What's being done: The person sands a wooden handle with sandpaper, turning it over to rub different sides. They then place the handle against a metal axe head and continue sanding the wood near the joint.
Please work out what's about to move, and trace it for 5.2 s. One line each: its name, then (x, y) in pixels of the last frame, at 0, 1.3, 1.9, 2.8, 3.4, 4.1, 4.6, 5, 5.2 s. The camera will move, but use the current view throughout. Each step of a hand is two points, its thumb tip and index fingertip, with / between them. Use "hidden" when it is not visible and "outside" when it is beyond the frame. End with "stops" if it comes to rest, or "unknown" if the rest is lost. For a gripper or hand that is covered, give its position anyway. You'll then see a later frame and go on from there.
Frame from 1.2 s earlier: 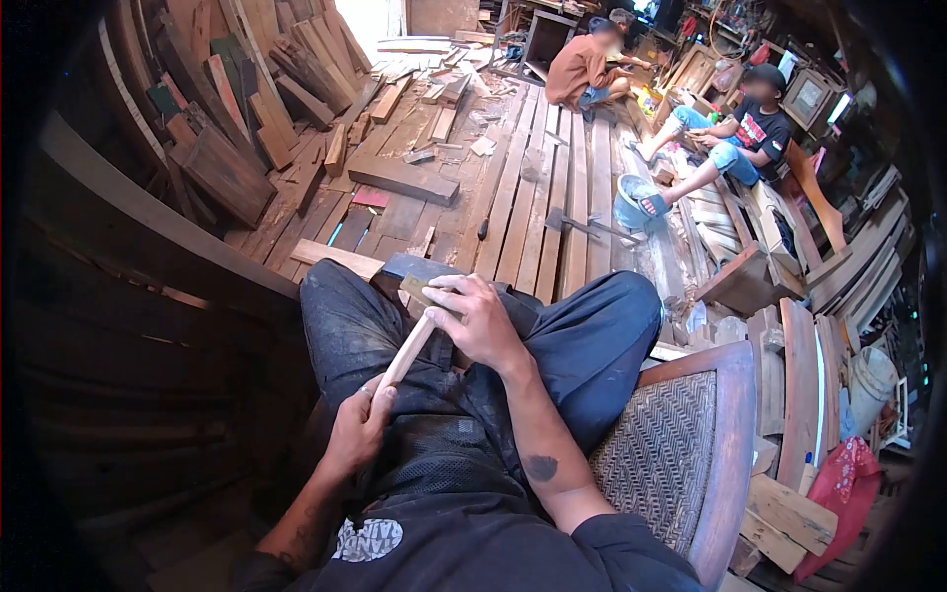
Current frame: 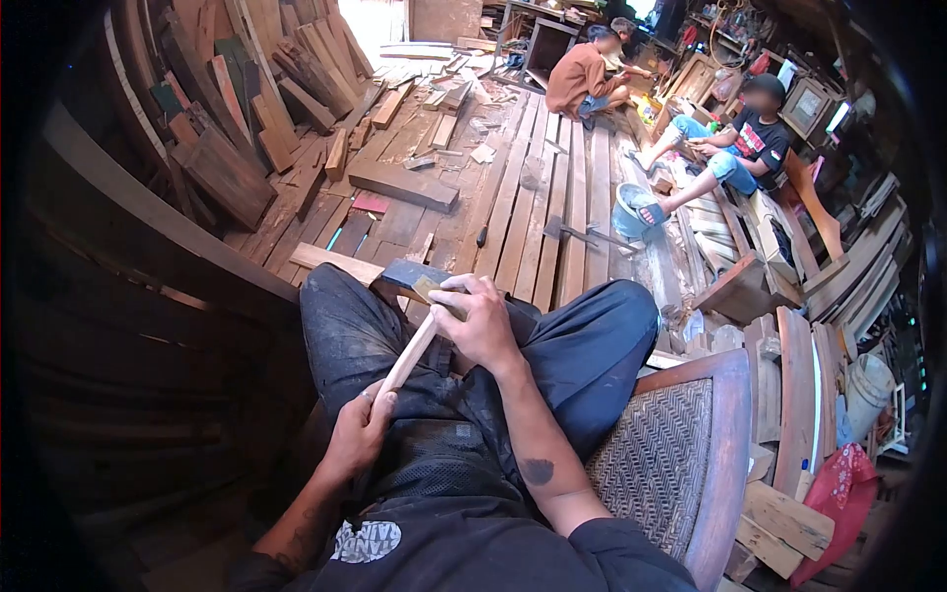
folded yellowish sandpaper: (431, 292) (438, 286) (439, 282) (436, 280) (434, 281) (438, 282) (420, 299) (445, 278) (423, 300)

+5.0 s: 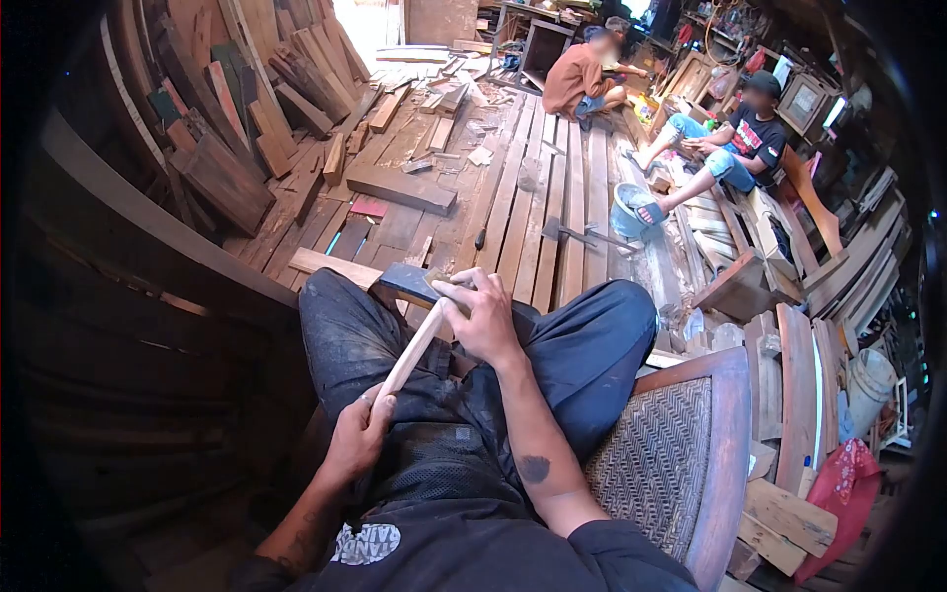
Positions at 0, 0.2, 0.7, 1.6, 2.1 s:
folded yellowish sandpaper: (442, 281) (421, 303) (423, 295) (415, 301) (431, 286)
right hand: (444, 308)/(436, 289) (441, 320)/(429, 301) (438, 318)/(426, 302) (432, 320)/(421, 306) (439, 307)/(429, 291)

